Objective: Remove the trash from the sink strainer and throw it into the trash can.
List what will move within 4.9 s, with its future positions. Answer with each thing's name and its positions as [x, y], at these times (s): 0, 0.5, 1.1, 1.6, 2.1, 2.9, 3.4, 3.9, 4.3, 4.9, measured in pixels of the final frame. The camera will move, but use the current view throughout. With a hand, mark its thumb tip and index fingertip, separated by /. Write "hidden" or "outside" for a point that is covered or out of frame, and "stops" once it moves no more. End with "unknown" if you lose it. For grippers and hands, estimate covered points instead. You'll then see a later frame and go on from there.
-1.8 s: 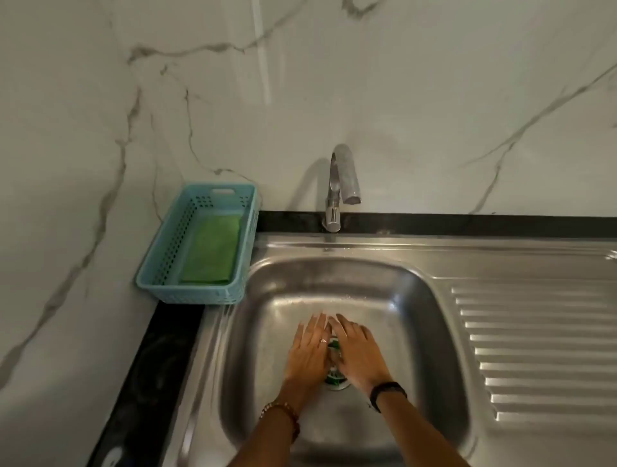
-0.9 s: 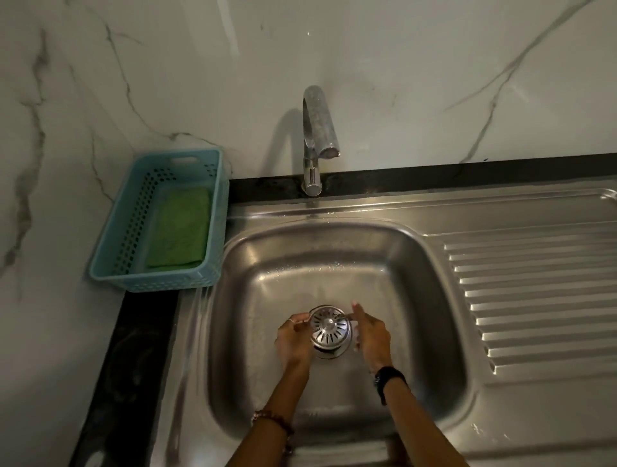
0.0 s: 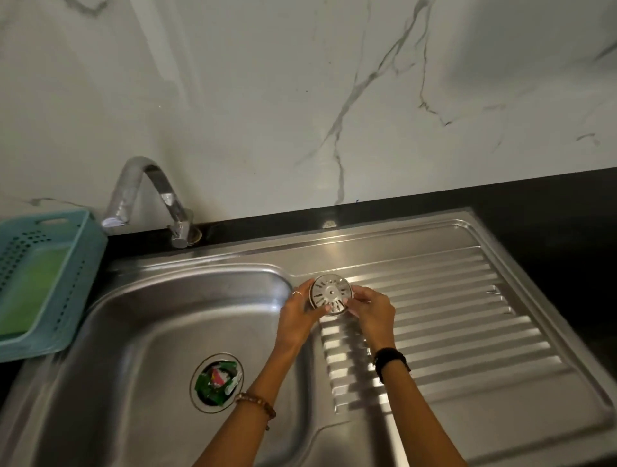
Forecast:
green and orange printed wrapper: [214, 383] [214, 383] [208, 380] [184, 368] [183, 378] outside outside outside outside hidden
left hand: [330, 307]/[315, 280] [315, 296]/[302, 271] [195, 391]/[205, 375] [177, 371]/[179, 367] [186, 390]/[184, 394] outside outside outside outside outside
right hand: [345, 301]/[345, 288] [332, 277]/[332, 276] [209, 391]/[215, 380] [213, 368]/[216, 360] [234, 383]/[237, 379] outside outside outside outside [122, 458]/outside

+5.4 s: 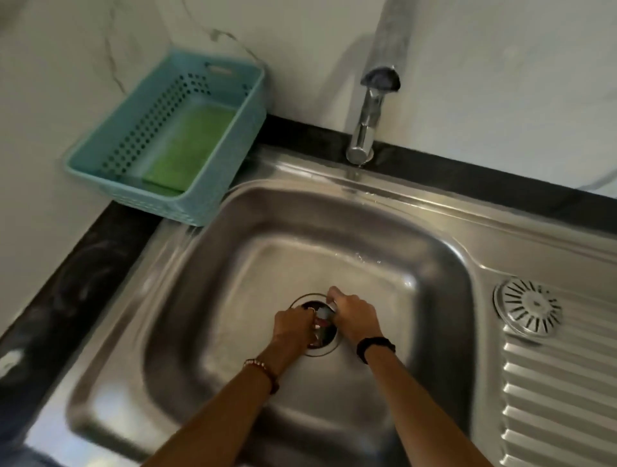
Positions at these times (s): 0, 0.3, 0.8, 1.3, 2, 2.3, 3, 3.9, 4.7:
small silver wrapper scrap: hidden hidden [278, 333] outside hidden hidden hidden hidden hidden
plain green wrapper piece: hidden hidden [299, 325] outside outside outside hidden hidden hidden
green and yellow wrapper piece: hidden hidden hidden hidden hidden hidden hidden [331, 308] [110, 466]
left hand: [316, 330]/[310, 319] [301, 319]/[300, 315] [270, 329]/[270, 329] outside outside outside [260, 378]/[270, 372] [289, 309]/[287, 309] outside
right hand: [334, 303]/[330, 299] [323, 310]/[328, 307] [308, 319]/[298, 324] outside outside outside [301, 389]/[296, 413] [327, 309]/[329, 316] [151, 438]/outside

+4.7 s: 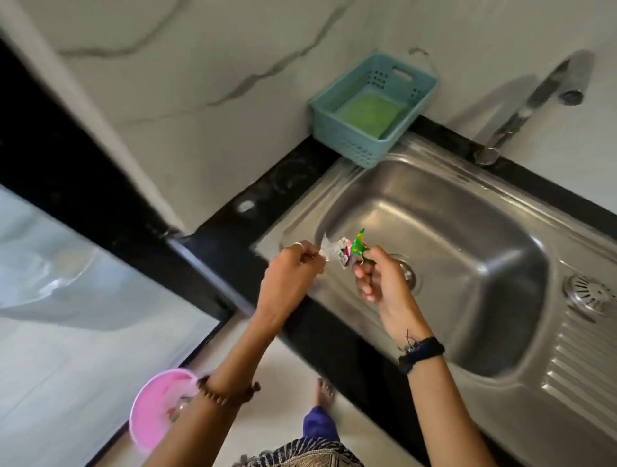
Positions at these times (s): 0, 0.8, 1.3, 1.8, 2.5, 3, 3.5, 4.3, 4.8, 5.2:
clear silvery wrapper scrap: [330, 249] [129, 437] hidden hidden hidden hidden hidden hidden hidden hidden
green and yellow wrapper piece: [355, 247] [139, 419] [149, 416] hidden hidden hidden hidden hidden hidden hidden
thin green wrapper scrap: hidden hidden hidden hidden hidden [404, 246] [220, 304] [150, 427] hidden hidden
pink and silver wrapper scrap: hidden hidden hidden hidden hidden [414, 253] [238, 295] [161, 412] hidden hidden
left hand: [320, 260]/[325, 262] [132, 443]/[135, 445] [141, 420]/[151, 418] [102, 357]/[73, 398] [398, 267]/[395, 262] [399, 247]/[396, 249] [221, 315]/[224, 326] [150, 435]/[153, 428] [94, 436]/[83, 450] [162, 381]/[127, 436]
right hand: [363, 251]/[355, 262] [142, 413]/[147, 409] [156, 407]/[151, 416] [133, 340]/[114, 376] [414, 266]/[410, 263] [416, 251]/[417, 258] [246, 300]/[244, 315] [166, 406]/[165, 413] [107, 416]/[103, 427] [194, 357]/[177, 395]

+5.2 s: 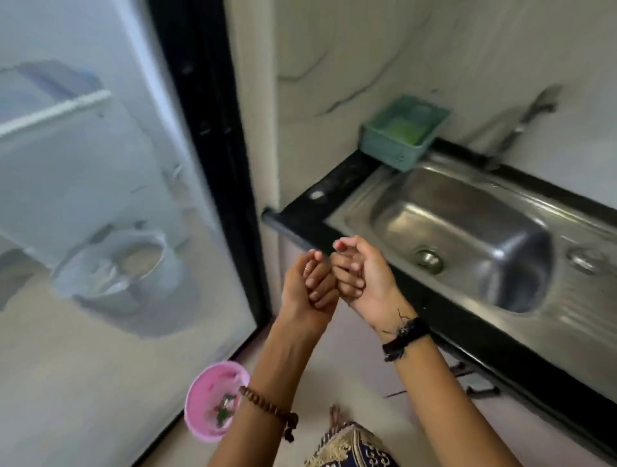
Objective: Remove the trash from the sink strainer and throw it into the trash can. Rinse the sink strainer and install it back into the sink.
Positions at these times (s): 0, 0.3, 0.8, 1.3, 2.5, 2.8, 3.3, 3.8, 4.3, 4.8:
round metal sink strainer: [588, 259] [588, 259] [588, 257] [542, 237] [469, 205] [465, 202] [471, 203] [467, 203] [476, 199] [465, 201]
left hand: [319, 256]/[317, 268] [473, 225]/[474, 227] [574, 245]/[577, 246] [549, 219]/[547, 220] [462, 193]/[467, 195] [460, 189]/[459, 188] [466, 191]/[467, 194] [466, 191]/[464, 192] [468, 192]/[470, 185] [458, 196]/[461, 188]
right hand: [340, 240]/[340, 251] [501, 215]/[501, 218] outside/[612, 262] [572, 224]/[569, 232] [492, 187]/[483, 200] [483, 199]/[488, 195] [490, 198]/[484, 199] [488, 203]/[486, 200] [521, 142]/[518, 142] [508, 157]/[502, 159]

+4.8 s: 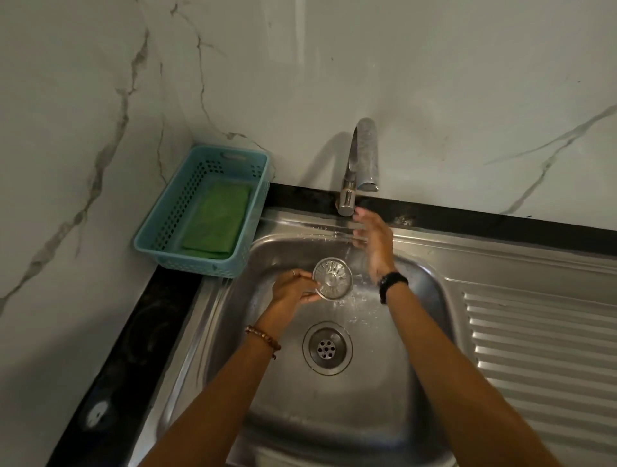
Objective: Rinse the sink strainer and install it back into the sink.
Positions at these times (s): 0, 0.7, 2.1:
round metal sink strainer: [332, 278] [337, 325] [327, 346]
left hand: [319, 288]/[316, 281] [302, 348]/[306, 292] [323, 349]/[317, 327]
right hand: [356, 216]/[351, 213] [350, 319]/[351, 317] [324, 348]/[326, 333]

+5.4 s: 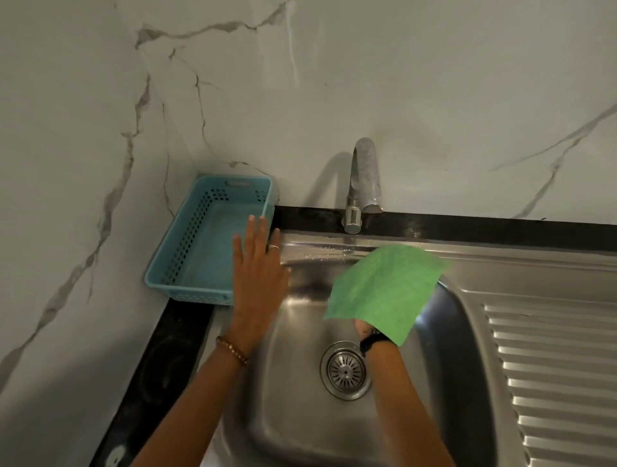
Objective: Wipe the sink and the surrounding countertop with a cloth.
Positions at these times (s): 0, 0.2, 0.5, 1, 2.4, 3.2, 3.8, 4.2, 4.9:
green cleaning cloth: hidden [342, 236] [320, 239] [285, 249] [335, 252] [423, 266] [524, 297] [531, 301] [506, 306]
left hand: [292, 262]/[280, 226] [257, 266]/[245, 246] [252, 258]/[248, 251] [249, 254]/[247, 257] [314, 294]/[298, 246] [390, 291]/[381, 251] [437, 299]/[431, 261] [432, 292]/[434, 261] [429, 292]/[438, 261]

